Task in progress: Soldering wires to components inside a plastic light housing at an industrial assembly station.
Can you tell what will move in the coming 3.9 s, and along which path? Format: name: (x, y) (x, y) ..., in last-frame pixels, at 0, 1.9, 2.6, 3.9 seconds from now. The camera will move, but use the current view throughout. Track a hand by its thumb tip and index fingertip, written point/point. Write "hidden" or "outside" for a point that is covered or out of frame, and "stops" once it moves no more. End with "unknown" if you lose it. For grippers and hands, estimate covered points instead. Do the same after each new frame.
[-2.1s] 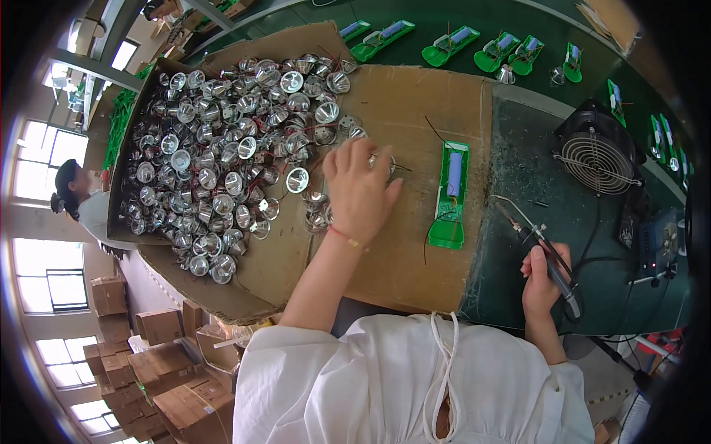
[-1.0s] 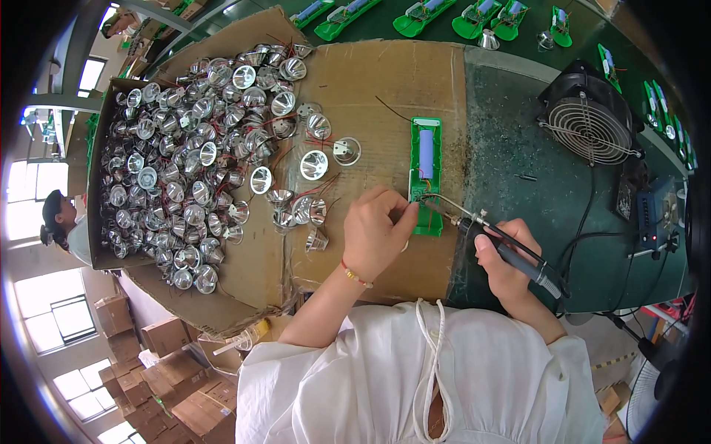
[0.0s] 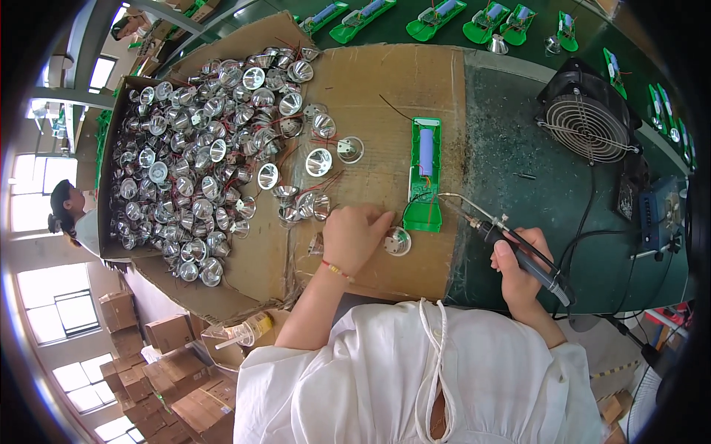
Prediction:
soldering iron with solder feeder: (515, 255) (510, 257) (521, 258) (514, 229)
green light housing with battery: (423, 174) (423, 174) (428, 173) outside
silver reflector cup with wires: (397, 241) (401, 218) (403, 214) (447, 7)
left hand: (392, 213)/(378, 227) (417, 206)/(412, 184) (417, 206)/(411, 183) (469, 35)/(473, 14)
right hand: (498, 242)/(509, 239) (482, 244)/(494, 239) (497, 243)/(506, 238) (497, 213)/(504, 212)

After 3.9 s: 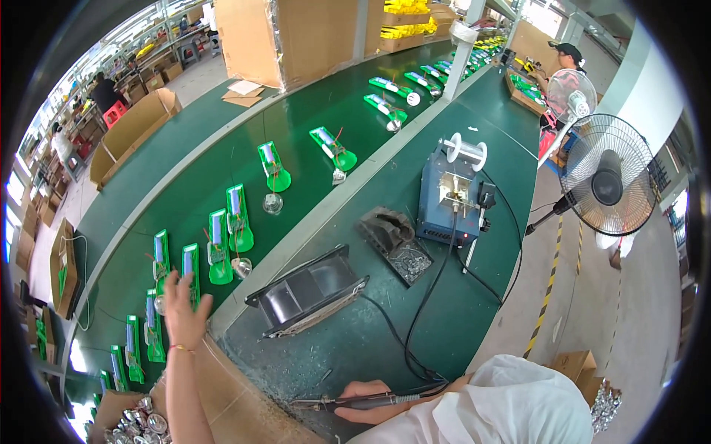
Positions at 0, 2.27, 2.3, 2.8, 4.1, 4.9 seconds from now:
soldering iron with solder feeder: (361, 402) (368, 426) (366, 428) (347, 427) (355, 427) (368, 419)
left hand: (199, 296)/(185, 274) outside outside outside outside outside
right hand: (339, 411)/(343, 402) (345, 436)/(349, 425) (341, 437)/(345, 426) (327, 437)/(332, 427) (334, 435)/(339, 426) (341, 426)/(347, 418)

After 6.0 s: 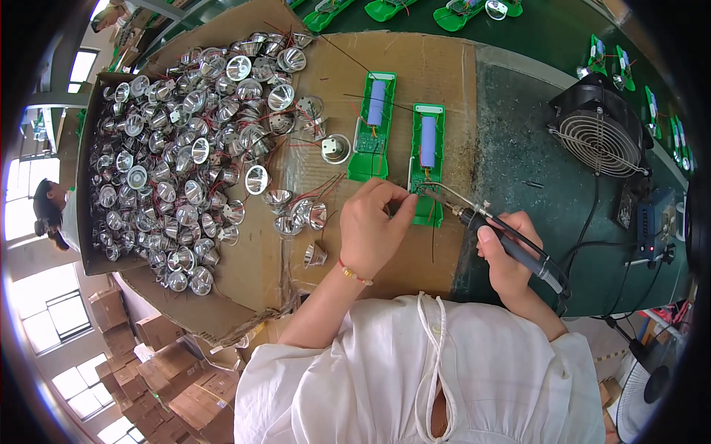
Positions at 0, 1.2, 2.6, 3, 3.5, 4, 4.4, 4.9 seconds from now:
soldering iron with solder feeder: (509, 244) (549, 250) (538, 250) (547, 234) (564, 232) (563, 222) (563, 217) (561, 212)
green light housing with battery: (427, 163) (499, 99) (581, 50) stops
green light housing with battery: (459, 12) (459, 12) (459, 12) (392, 97) (408, 180) stops
green light housing with battery: (390, 8) (390, 8) (450, 6) (358, 95) (357, 125) stops
silver reflector cup with wires: (389, 211) (469, 162) (546, 43) stops
silver reflector cup with wires: (313, 255) (313, 255) (313, 255) (313, 255) (313, 255) (307, 243) (302, 234) (305, 216)
left hand: (410, 197)/(404, 199) (463, 122)/(453, 127) (460, 26)/(454, 24) (375, 127)/(368, 125) (395, 224)/(382, 201) (345, 242)/(315, 216) (331, 237)/(309, 218) (327, 224)/(317, 215)
right hand: (481, 228)/(490, 226) (532, 234)/(539, 233) (522, 238)/(531, 237) (533, 220)/(537, 219) (549, 206)/(549, 209) (555, 203)/(553, 209) stops

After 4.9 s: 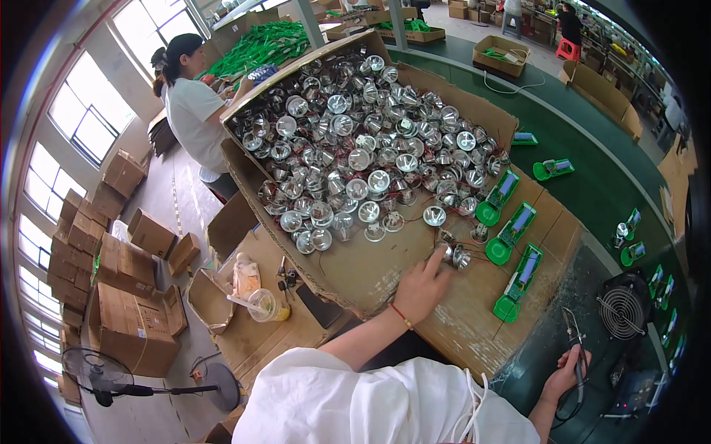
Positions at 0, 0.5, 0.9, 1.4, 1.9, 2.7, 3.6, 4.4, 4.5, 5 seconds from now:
soldering iron with solder feeder: (578, 355) (578, 358) (575, 358) (575, 357) (575, 363) (531, 374) (536, 367) (531, 372) (529, 372) (535, 375)
green light housing with battery: (518, 282) (518, 282) (518, 282) (524, 278) (513, 298) stops
silver reflector cup with wires: (439, 264) (457, 300) hidden hidden hidden (472, 309) (477, 310) hidden hidden hidden
left hand: (443, 280)/(445, 269) (470, 296)/(474, 288) (487, 306)/(483, 303) (509, 309)/(506, 304) (488, 323)/(483, 318) (490, 306)/(483, 307) (491, 302)/(484, 305) (491, 315)/(485, 312) stops
right hand: (579, 344)/(574, 349) (580, 346)/(574, 352) (577, 345)/(574, 349) (576, 344)/(573, 347) (576, 353)/(574, 356) (520, 355)/(526, 357) (529, 349)/(533, 351) (522, 355)/(528, 357) (521, 356)/(526, 359) (530, 356)/(534, 358)

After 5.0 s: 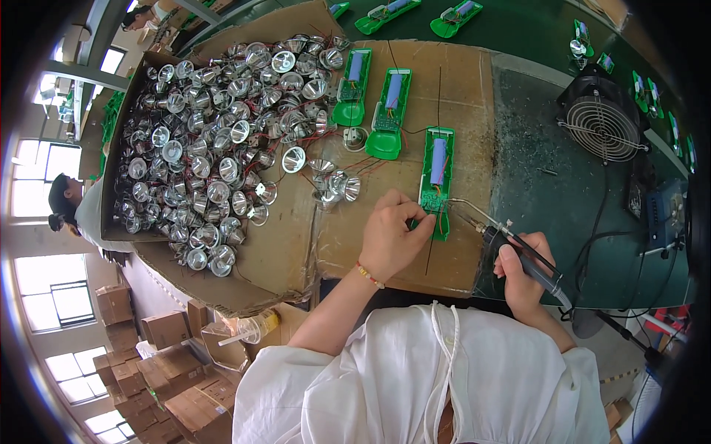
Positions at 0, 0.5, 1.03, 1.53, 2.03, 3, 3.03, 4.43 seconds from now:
soldering iron with solder feeder: (524, 264) (560, 253) (545, 246) (550, 243) (566, 234) (531, 271) stops
green light housing with battery: (435, 182) (435, 182) (519, 35) (548, 37) stops
green light housing with battery: (455, 18) (455, 18) (455, 18) (489, 41) (453, 187) stops
silver reflector cup with wires: hidden (407, 251) (516, 71) (535, 54) stops
left hand: (429, 215)/(422, 216) (412, 216)/(410, 214) (500, 46)/(494, 49) (479, 66)/(479, 32) (401, 182)/(389, 161) (428, 209)/(420, 210) (428, 208)/(421, 209) (427, 214)/(420, 217)
right hand: (504, 244)/(513, 243) (542, 231)/(548, 233) (526, 234)/(535, 233) (531, 231)/(538, 230) (549, 212)/(551, 213) (508, 257)/(519, 255) (509, 257)/(521, 255) (505, 252)/(514, 251)

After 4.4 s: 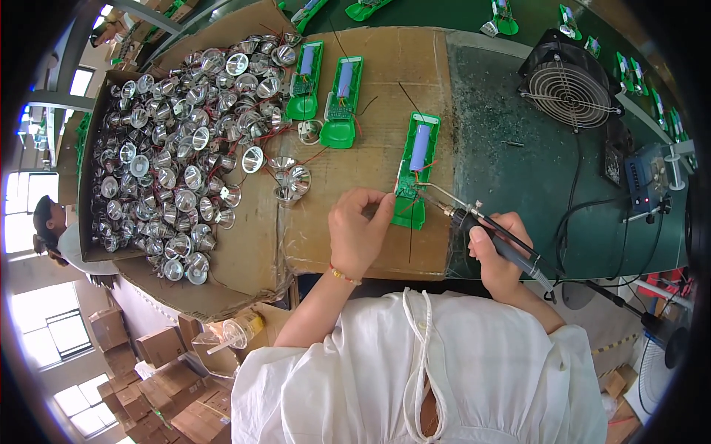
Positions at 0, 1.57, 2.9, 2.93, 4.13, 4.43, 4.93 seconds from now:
soldering iron with solder feeder: (500, 245) (493, 255) (531, 222) (531, 222) (525, 244) (500, 239) (502, 238)
silver reflector cup with wires: (370, 211) (375, 218) (439, 18) stops
silver reflector cup with wires: hidden hidden hidden hidden (371, 226) (386, 225) (387, 226)
left hand: (389, 198)/(383, 203) (395, 207)/(390, 208) (417, 2)/outside (411, 4)/outside (373, 190)/(368, 188) (392, 192)/(385, 194) (393, 188)/(387, 196)
right hand: (474, 229)/(483, 226) (469, 237)/(482, 234) (505, 203)/(513, 203) (506, 203)/(514, 203) (496, 224)/(507, 219) (468, 224)/(481, 220) (469, 219)/(481, 219)

